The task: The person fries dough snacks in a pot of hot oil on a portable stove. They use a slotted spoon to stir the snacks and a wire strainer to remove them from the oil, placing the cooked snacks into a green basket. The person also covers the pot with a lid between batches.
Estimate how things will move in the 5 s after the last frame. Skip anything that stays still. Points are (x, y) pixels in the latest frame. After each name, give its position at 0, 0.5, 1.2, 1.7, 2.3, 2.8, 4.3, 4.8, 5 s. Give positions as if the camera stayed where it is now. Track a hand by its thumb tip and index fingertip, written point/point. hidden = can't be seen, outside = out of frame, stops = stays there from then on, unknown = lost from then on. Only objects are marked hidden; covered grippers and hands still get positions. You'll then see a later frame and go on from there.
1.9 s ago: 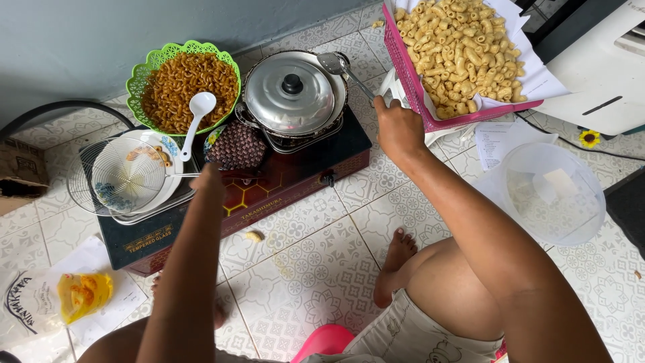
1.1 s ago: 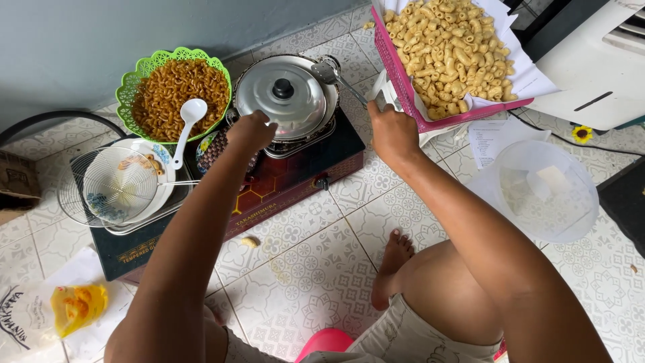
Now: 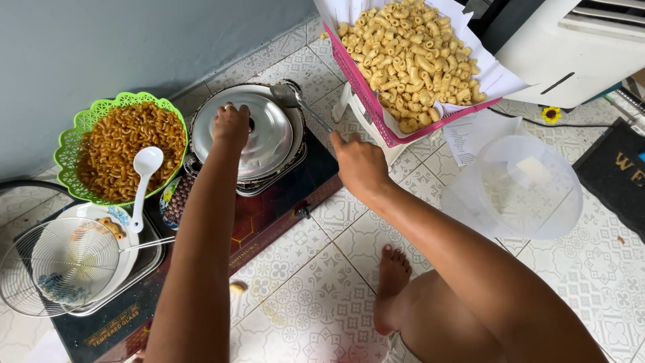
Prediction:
metal pot lid with black knob: (248, 131) (209, 118) (76, 99) (69, 111) (69, 116) (64, 118) (68, 138) stops
slotted metal spoon: (312, 115) (297, 155) (291, 123) (267, 143) (257, 158) (290, 126) (281, 144) (282, 140) (291, 140)
batch of pale macaroni-shaped snacks: hidden (258, 141) (258, 141) (229, 146) (226, 147) (233, 139) (230, 149) (230, 153) (235, 147)
left hand: (248, 129)/(244, 117) (202, 132)/(184, 117) (92, 121)/(63, 100) (96, 136)/(77, 121) (104, 131)/(84, 118) (128, 135)/(102, 115) (218, 227)/(207, 237) (212, 222)/(202, 234) (210, 221)/(202, 230)
right hand: (350, 156)/(338, 136) (317, 165)/(315, 158) (331, 161)/(316, 137) (312, 167)/(308, 159) (302, 185)/(299, 178) (326, 165)/(319, 152) (317, 166)/(311, 158) (312, 165)/(309, 157) (321, 161)/(319, 154)

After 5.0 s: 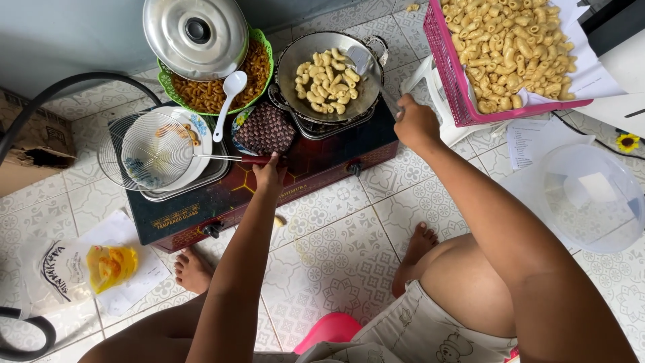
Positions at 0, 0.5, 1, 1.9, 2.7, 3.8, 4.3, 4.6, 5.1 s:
slotted metal spoon: (380, 87) (358, 91) (345, 104) (356, 109) (349, 100) (393, 69) (368, 90) (378, 62) (386, 71)
wire strainer with red handle: (161, 152) (139, 152) (240, 74) (268, 56) (270, 44) (290, 55) (305, 80) (309, 79) (306, 69)
batch of pale macaroni-shaped snacks: (326, 81) (316, 86) (330, 84) (318, 83) (312, 85) (332, 82) stops
left hand: (275, 151)/(263, 159) (269, 183)/(258, 188) (236, 183)/(237, 179) (234, 138)/(226, 141) (240, 123)/(227, 123) (284, 124)/(273, 111) (284, 122)/(273, 114) (284, 122)/(272, 122) (256, 107)/(256, 105)
right hand: (403, 112)/(400, 107) (389, 112)/(384, 106) (378, 124)/(372, 116) (382, 122)/(381, 117) (376, 115)/(373, 110) (414, 113)/(413, 96) (393, 112)/(390, 105) (397, 100)/(396, 85) (405, 106)/(402, 79)

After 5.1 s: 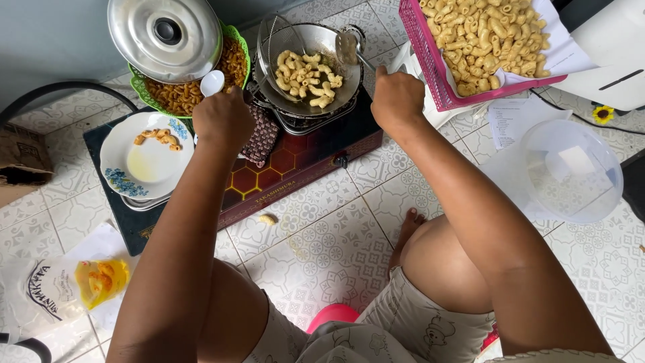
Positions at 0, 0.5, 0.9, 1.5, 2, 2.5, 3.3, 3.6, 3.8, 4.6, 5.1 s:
slotted metal spoon: (364, 61) (345, 65) (347, 66) (368, 50) (369, 67) (352, 86) (382, 68) (375, 70) (370, 67) (368, 64) (347, 46)
wire strainer with red handle: (282, 65) (284, 68) (295, 73) (301, 70) (282, 52) (266, 57) (272, 64) (266, 66) (265, 56) (300, 77) (301, 74)
batch of pale macaroni-shaped snacks: (306, 78) (302, 81) (313, 75) (317, 66) (295, 42) (275, 50) (282, 63) (300, 79) (301, 74) (316, 71) (313, 68)
left hand: (235, 108)/(235, 106) (248, 114)/(240, 110) (260, 121)/(255, 118) (265, 131)/(266, 132) (235, 134)/(232, 125) (228, 132)/(223, 125) (236, 132)/(228, 122) (238, 133)/(228, 121) (236, 127)/(227, 114) (272, 126)/(266, 129) (269, 134)/(262, 131)
right hand: (386, 96)/(381, 68) (374, 90)/(371, 79) (375, 92)/(371, 74) (393, 95)/(392, 65) (410, 101)/(401, 79) (397, 93)/(374, 87) (426, 96)/(410, 78) (402, 107)/(399, 87) (399, 104)/(395, 85) (389, 103)/(385, 85) (372, 86)/(362, 68)

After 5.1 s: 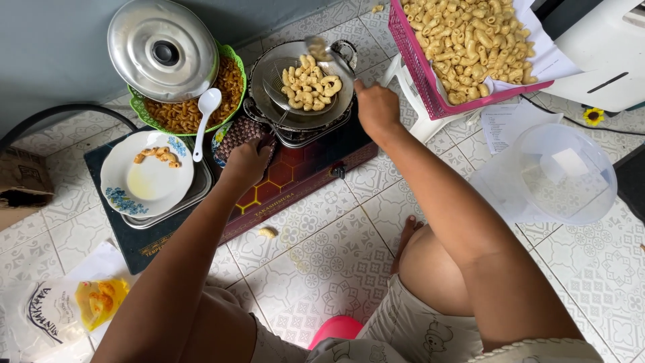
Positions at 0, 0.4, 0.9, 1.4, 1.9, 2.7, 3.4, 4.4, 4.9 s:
slotted metal spoon: (340, 63) (353, 79) (365, 73) (375, 58) (372, 71) (380, 85) (379, 76) (379, 89) (375, 99)
wire strainer with red handle: (297, 91) (302, 94) (305, 82) (284, 72) (293, 87) (299, 82) (293, 85) (291, 84) (290, 60)
batch of pale macaroni-shaped snacks: (308, 85) (311, 89) (308, 74) (288, 61) (298, 78) (304, 76) (298, 81) (295, 79) (296, 50)
left hand: (268, 149)/(261, 147) (280, 158)/(271, 153) (298, 160)/(285, 154) (263, 169)/(253, 165) (255, 174)/(248, 171) (255, 169)/(249, 166) (253, 170)/(248, 167) (254, 168)/(248, 167) (251, 162)/(246, 159)
right hand: (366, 100)/(355, 83) (373, 107)/(371, 96) (394, 116)/(390, 94) (431, 104)/(423, 86) (434, 115)/(425, 99) (434, 128)/(428, 111) (433, 126)/(428, 110) (430, 131)/(424, 116) (414, 136)/(409, 122)

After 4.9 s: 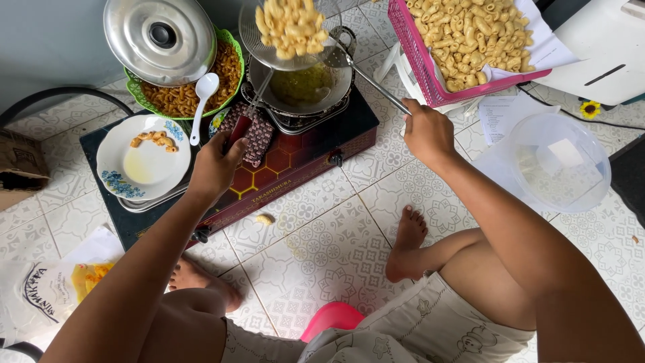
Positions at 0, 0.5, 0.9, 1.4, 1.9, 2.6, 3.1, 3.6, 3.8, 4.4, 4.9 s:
batch of pale macaroni-shaped snacks: (291, 26) (292, 42) (293, 38) (288, 38) (289, 36) (292, 36) (295, 41) (297, 41) (292, 35) stops
left hand: (245, 140)/(240, 138) (246, 142)/(242, 142) (245, 137)/(240, 137) (238, 132)/(233, 130) (237, 128)/(233, 127) (238, 127)/(235, 126) (238, 128)/(234, 126) (237, 128)/(231, 125) (233, 126)/(229, 124) (231, 130)/(227, 129) (227, 132)/(224, 131)

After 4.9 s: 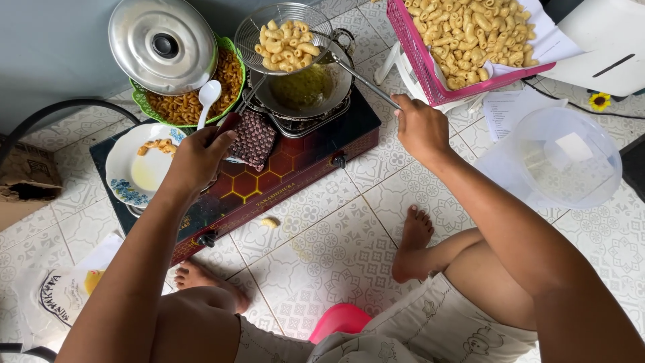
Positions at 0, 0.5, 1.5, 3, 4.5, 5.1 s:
batch of pale macaroni-shaped snacks: (286, 45) (290, 50) (295, 41) (293, 33) (293, 48) (289, 51)

